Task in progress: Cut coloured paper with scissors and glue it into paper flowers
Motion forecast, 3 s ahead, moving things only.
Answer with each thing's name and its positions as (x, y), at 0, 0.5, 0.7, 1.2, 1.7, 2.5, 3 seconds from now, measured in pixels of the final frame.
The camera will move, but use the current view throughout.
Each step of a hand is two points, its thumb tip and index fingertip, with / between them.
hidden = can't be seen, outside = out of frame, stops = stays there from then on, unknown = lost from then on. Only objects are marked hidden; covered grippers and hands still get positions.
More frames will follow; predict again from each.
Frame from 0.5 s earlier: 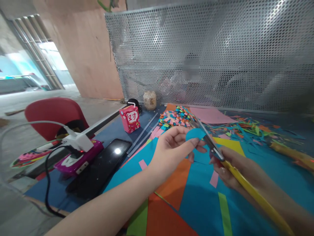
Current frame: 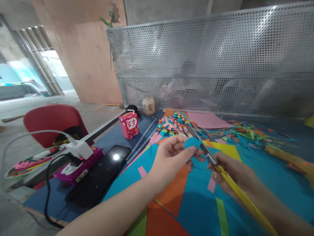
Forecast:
yellow-handled scissors: (217, 167) (217, 164) (218, 164) (219, 166) (221, 169) stops
small blue paper cutout: (193, 143) (182, 132) (179, 132) (187, 133) stops
left hand: (198, 146)/(194, 147) (186, 135)/(183, 138) (186, 136)/(182, 137) (190, 138)/(186, 143) (190, 139)/(186, 145) (190, 140)/(187, 147) (189, 140)/(186, 147)
right hand: (205, 173)/(213, 173) (205, 170)/(212, 170) (206, 166)/(211, 168) unknown

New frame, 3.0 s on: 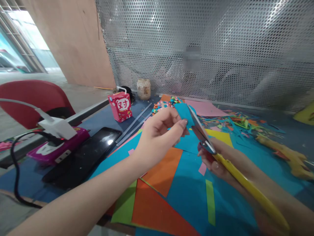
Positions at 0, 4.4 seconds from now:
yellow-handled scissors: (216, 155) (213, 144)
left hand: (186, 121)/(181, 129) (179, 117)/(175, 118)
right hand: (204, 160)/(204, 157) (201, 144)/(207, 151)

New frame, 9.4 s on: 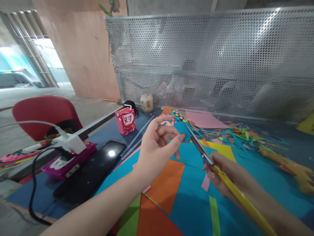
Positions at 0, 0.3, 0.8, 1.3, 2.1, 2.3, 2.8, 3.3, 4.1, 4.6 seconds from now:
yellow-handled scissors: (214, 167) (214, 167) (214, 166) (214, 164) (213, 162) (215, 158) (210, 164) (210, 166) (213, 169) (214, 168)
small blue paper cutout: (182, 130) (183, 132) (186, 134) (190, 135) (191, 133) (184, 134) (177, 127) (182, 125) (187, 129) (185, 128)
left hand: (185, 135)/(175, 120) (184, 134)/(177, 123) (184, 133)/(179, 130) (186, 135)/(182, 137) (189, 138)/(183, 139) (182, 134)/(179, 134) (179, 132)/(175, 129) (181, 132)/(177, 119) (184, 136)/(181, 125) (182, 134)/(179, 129)
right hand: (200, 171)/(209, 173) (200, 170)/(206, 172) (200, 168)/(208, 172) (200, 165)/(208, 170) (201, 162)/(207, 168) (203, 159)/(207, 165) (198, 165)/(209, 173) (198, 169)/(205, 171) (199, 173)/(204, 174) (200, 170)/(205, 171)

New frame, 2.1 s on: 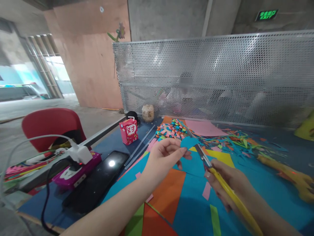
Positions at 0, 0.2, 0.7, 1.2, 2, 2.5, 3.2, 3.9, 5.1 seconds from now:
yellow-handled scissors: (211, 169) (214, 166) (209, 172) (209, 174) (212, 177) (213, 175) (212, 174) (212, 173) (210, 169)
small blue paper cutout: (189, 142) (184, 143) (177, 137) (181, 135) (185, 139) (184, 138) (184, 145) (188, 145) (175, 137)
left hand: (187, 148)/(182, 148) (181, 143)/(179, 143) (178, 142)/(175, 139) (181, 142)/(176, 130) (183, 145)/(180, 135) (181, 143)/(179, 139) (181, 145)/(183, 152) (186, 150)/(191, 159) (179, 140)/(173, 140)
right hand: (201, 170)/(207, 176) (202, 166)/(207, 173) (198, 173)/(209, 181) (198, 176)/(205, 179) (199, 181)/(205, 182) (200, 177)/(205, 178) (201, 177)/(207, 182) (202, 177)/(209, 183) (200, 171)/(211, 178)

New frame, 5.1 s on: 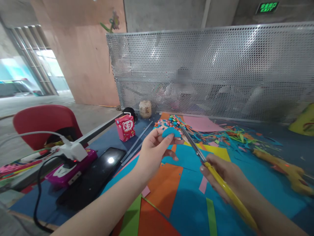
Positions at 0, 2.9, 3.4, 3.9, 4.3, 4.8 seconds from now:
yellow-handled scissors: (207, 164) (210, 175) (211, 174) (211, 173) stops
small blue paper cutout: (171, 132) (183, 137) (183, 136) (181, 136) (181, 139) (184, 142)
left hand: (175, 136)/(169, 136) (180, 141)/(178, 140) (180, 142)/(178, 139) (179, 141)/(177, 141) (179, 139)/(178, 145) (185, 145)/(184, 153)
right hand: (196, 166)/(207, 173) (199, 176)/(198, 173) (198, 177)/(200, 173) (197, 176)/(200, 174) (197, 173)/(201, 173) (199, 171)/(203, 176)

